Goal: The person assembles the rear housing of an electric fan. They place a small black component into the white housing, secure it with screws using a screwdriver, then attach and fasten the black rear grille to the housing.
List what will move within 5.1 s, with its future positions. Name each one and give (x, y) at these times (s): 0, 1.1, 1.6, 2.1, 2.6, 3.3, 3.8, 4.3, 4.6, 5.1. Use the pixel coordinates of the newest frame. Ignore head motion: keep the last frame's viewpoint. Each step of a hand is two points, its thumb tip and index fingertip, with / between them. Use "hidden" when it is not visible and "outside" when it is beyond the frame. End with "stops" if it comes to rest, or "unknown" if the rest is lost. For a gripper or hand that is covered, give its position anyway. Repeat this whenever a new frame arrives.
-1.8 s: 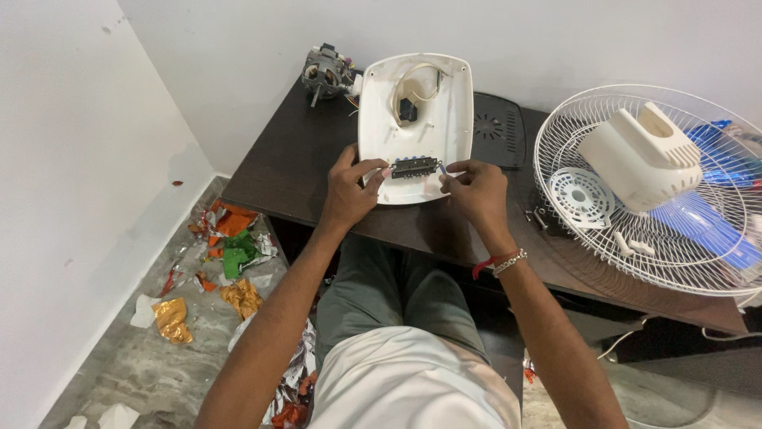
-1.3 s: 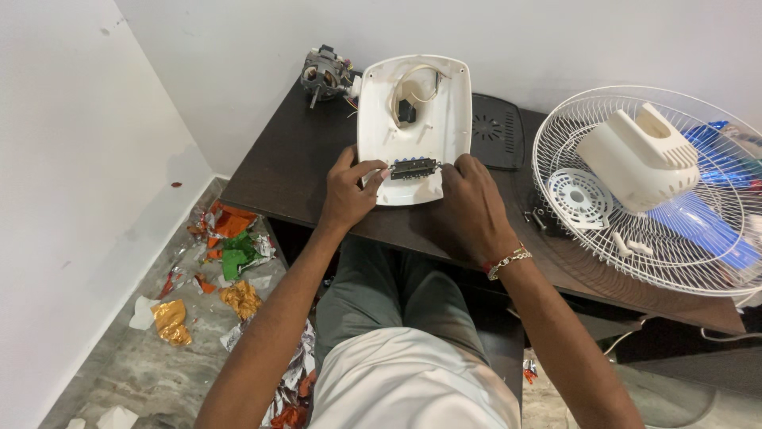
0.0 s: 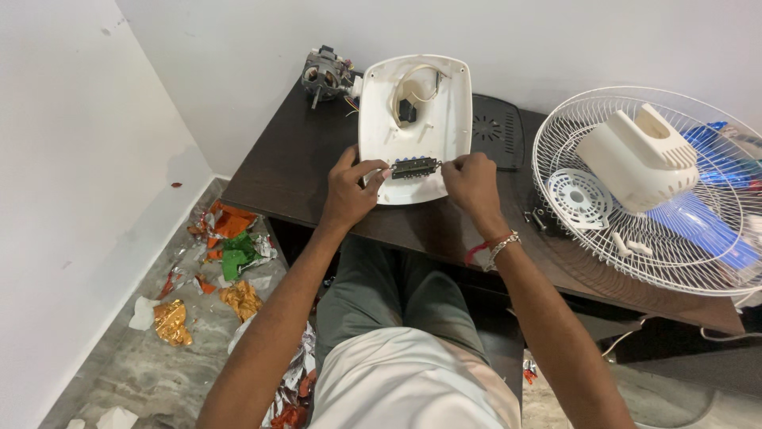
white plastic fan housing: (416, 130) (415, 129) (418, 128) (426, 129) (431, 130) stops
small screwdriver: (445, 164) hidden hidden hidden (419, 178) stops
left hand: (391, 170)/(385, 163) (391, 170)/(385, 162) (394, 181)/(392, 159) (399, 196)/(399, 152) (394, 189)/(364, 125) (400, 194)/(375, 132) (401, 194)/(375, 130) (401, 194)/(376, 131) (402, 195)/(376, 130) (400, 192)/(386, 141)
right hand: (448, 164)/(452, 171) (403, 187)/(401, 168) (403, 185)/(404, 173) (406, 178)/(418, 183) (425, 178)/(421, 191) (425, 192)/(428, 186) (426, 179)/(438, 179) (435, 178)/(434, 191) (419, 184)/(431, 178) (422, 178)/(428, 176)

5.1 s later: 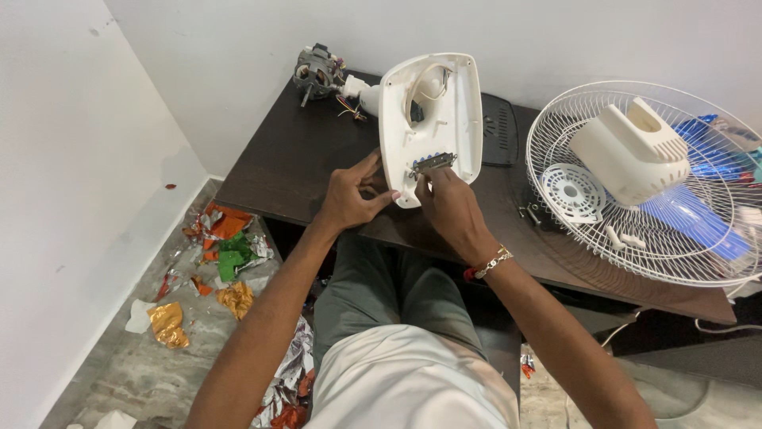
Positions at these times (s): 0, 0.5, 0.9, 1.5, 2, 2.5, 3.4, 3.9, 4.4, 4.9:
right hand: (418, 179)/(425, 177) (418, 191)/(429, 189) (430, 177)/(427, 193) (424, 196)/(428, 192) (416, 180)/(424, 180) (427, 178)/(427, 188) (434, 196)/(425, 182) (416, 181)/(422, 176) (435, 201)/(426, 185) (433, 197)/(425, 183)

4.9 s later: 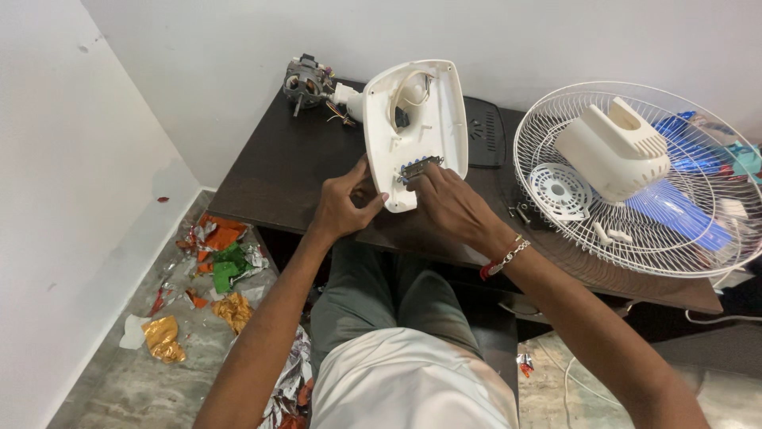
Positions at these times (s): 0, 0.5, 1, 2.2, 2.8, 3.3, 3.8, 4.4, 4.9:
small screwdriver: (405, 181) (397, 184) (392, 186) (384, 184) (387, 183) (391, 181) (412, 183) stops
left hand: (385, 195)/(368, 150) (376, 190)/(366, 146) (382, 180)/(344, 126) (383, 177)/(344, 124) (361, 178)/(342, 129) (366, 177)/(349, 129) (381, 188)/(379, 168) stops
right hand: (423, 199)/(414, 186) (406, 202)/(398, 187) (412, 211)/(392, 191) (405, 204)/(385, 185) (404, 210)/(387, 187) (392, 192)/(392, 180) (426, 203)/(424, 198) (416, 192)/(420, 192) (414, 193)/(418, 190)

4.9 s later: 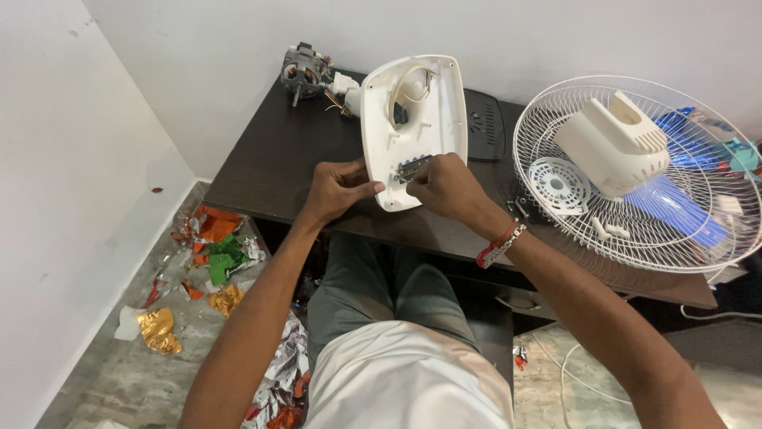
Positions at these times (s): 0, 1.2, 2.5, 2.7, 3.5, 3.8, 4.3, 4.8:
small screwdriver: (405, 179) (405, 176) (438, 173) stops
left hand: (381, 185)/(381, 158) (379, 185)/(378, 158) (358, 167)/(351, 140) (357, 167)/(353, 141) (358, 168)/(351, 139) (353, 171)/(352, 139) (354, 171)/(360, 144) (358, 172)/(355, 140)
right hand: (413, 188)/(417, 185) (413, 179)/(413, 186) (449, 191)/(449, 187) (446, 180)/(448, 178) (445, 177)/(448, 177) (443, 174)/(448, 175) (447, 162)/(443, 173) (439, 187)/(452, 182)

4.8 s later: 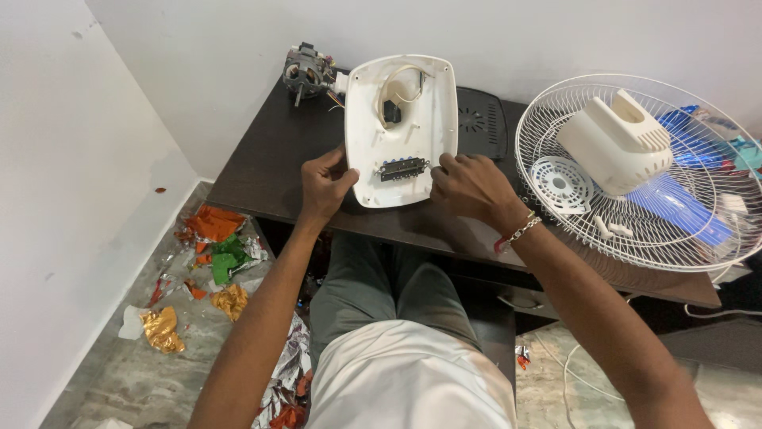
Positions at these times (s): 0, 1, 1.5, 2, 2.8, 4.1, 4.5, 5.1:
right hand: (436, 186)/(448, 181) (439, 172)/(441, 181) (440, 169)/(435, 183) (435, 178)/(446, 177) (447, 187)/(453, 182) (440, 175)/(455, 183) (438, 171)/(442, 173) (432, 171)/(445, 181)

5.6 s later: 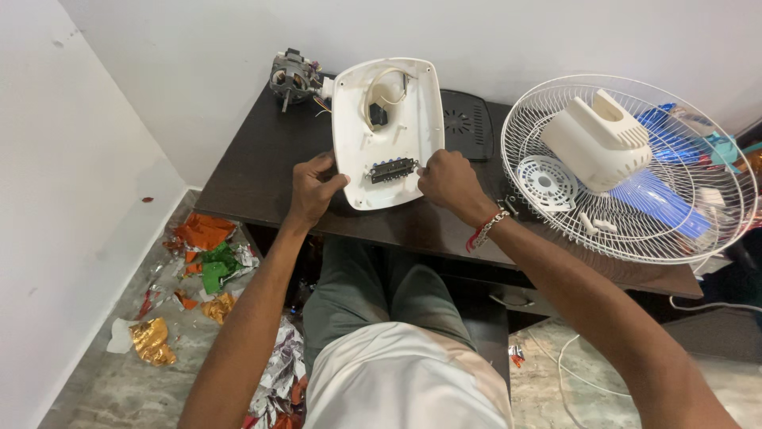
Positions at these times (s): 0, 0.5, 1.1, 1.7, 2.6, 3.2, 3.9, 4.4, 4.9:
small screwdriver: (421, 169) (423, 166) (419, 165) (418, 165) (374, 180) stops
right hand: (421, 173)/(437, 181) (422, 166)/(427, 182) (434, 183)/(436, 176) (425, 186)/(429, 176) (389, 205)/(377, 180) (388, 199)/(380, 182) (383, 195)/(385, 187) (380, 185)/(383, 185) (388, 200)/(393, 193)

